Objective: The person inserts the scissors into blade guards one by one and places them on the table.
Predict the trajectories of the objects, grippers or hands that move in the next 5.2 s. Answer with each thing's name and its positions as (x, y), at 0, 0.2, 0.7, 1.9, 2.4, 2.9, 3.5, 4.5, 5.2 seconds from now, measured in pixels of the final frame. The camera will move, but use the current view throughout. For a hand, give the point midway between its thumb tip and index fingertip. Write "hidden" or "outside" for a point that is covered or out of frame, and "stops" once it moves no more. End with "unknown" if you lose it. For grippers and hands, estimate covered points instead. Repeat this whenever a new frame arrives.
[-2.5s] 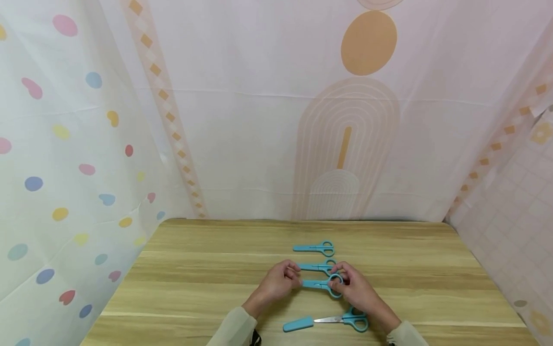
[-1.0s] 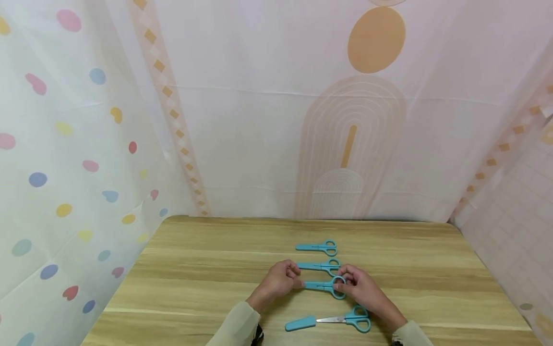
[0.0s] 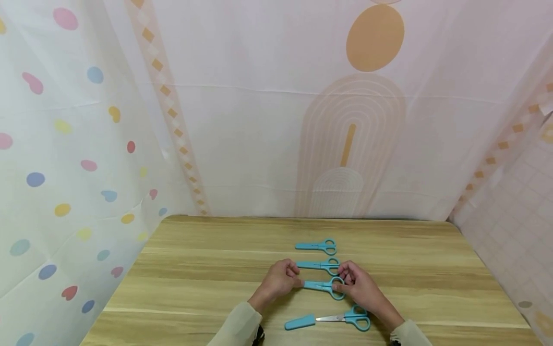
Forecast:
left hand: (287, 277) (288, 277) (288, 278) (288, 278) (288, 278) (287, 277) (286, 277) (283, 288) (287, 301)
right hand: (321, 278) (321, 278) (322, 278) (322, 277) (322, 276) (323, 275) (323, 274) (331, 276) (337, 292)

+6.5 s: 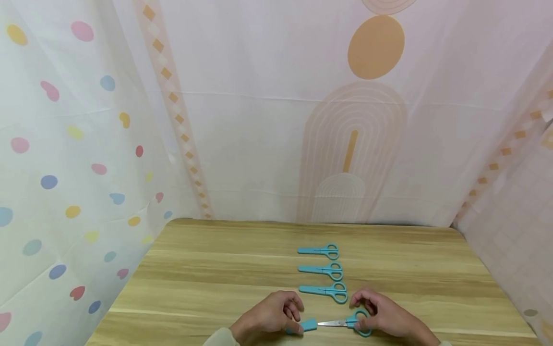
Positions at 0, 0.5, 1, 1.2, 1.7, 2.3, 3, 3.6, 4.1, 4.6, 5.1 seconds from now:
turquoise-handled scissors: (347, 323) (347, 323) (347, 324) (347, 323) (349, 322) (351, 321) (352, 318) (354, 316) (354, 310) (354, 307) (355, 302)
turquoise blade guard: (305, 326) (305, 326) (305, 328) (304, 328) (304, 327) (304, 326) (304, 324) (304, 320) (305, 318) (305, 316) (300, 301)
left hand: (289, 319) (289, 324) (288, 324) (287, 324) (287, 324) (287, 324) (288, 323) (288, 322) (289, 321) (291, 318) (289, 302)
right hand: (339, 311) (339, 314) (340, 315) (340, 314) (340, 316) (341, 318) (342, 317) (342, 311) (342, 305) (343, 302) (343, 298)

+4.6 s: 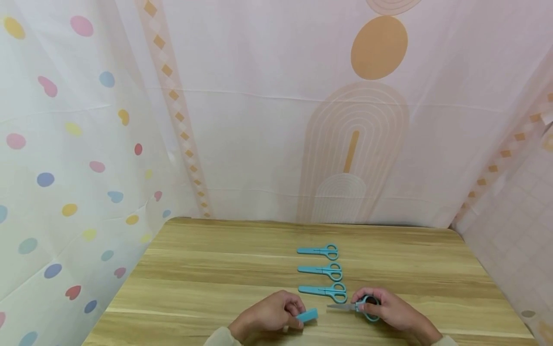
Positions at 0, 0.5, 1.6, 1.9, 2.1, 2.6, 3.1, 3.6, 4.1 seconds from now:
turquoise-handled scissors: (354, 308) (355, 302) (353, 273) (350, 271) (348, 270) (346, 270) (344, 270) (343, 266) (342, 265)
turquoise blade guard: (305, 316) (300, 301) (297, 278) (296, 275) (297, 275) (302, 277) (302, 277) (301, 274) (302, 271)
left hand: (290, 318) (288, 303) (288, 276) (289, 277) (289, 277) (288, 280) (288, 274) (288, 268) (290, 266)
right hand: (342, 302) (343, 298) (340, 271) (336, 268) (334, 267) (332, 267) (330, 267) (330, 261) (329, 259)

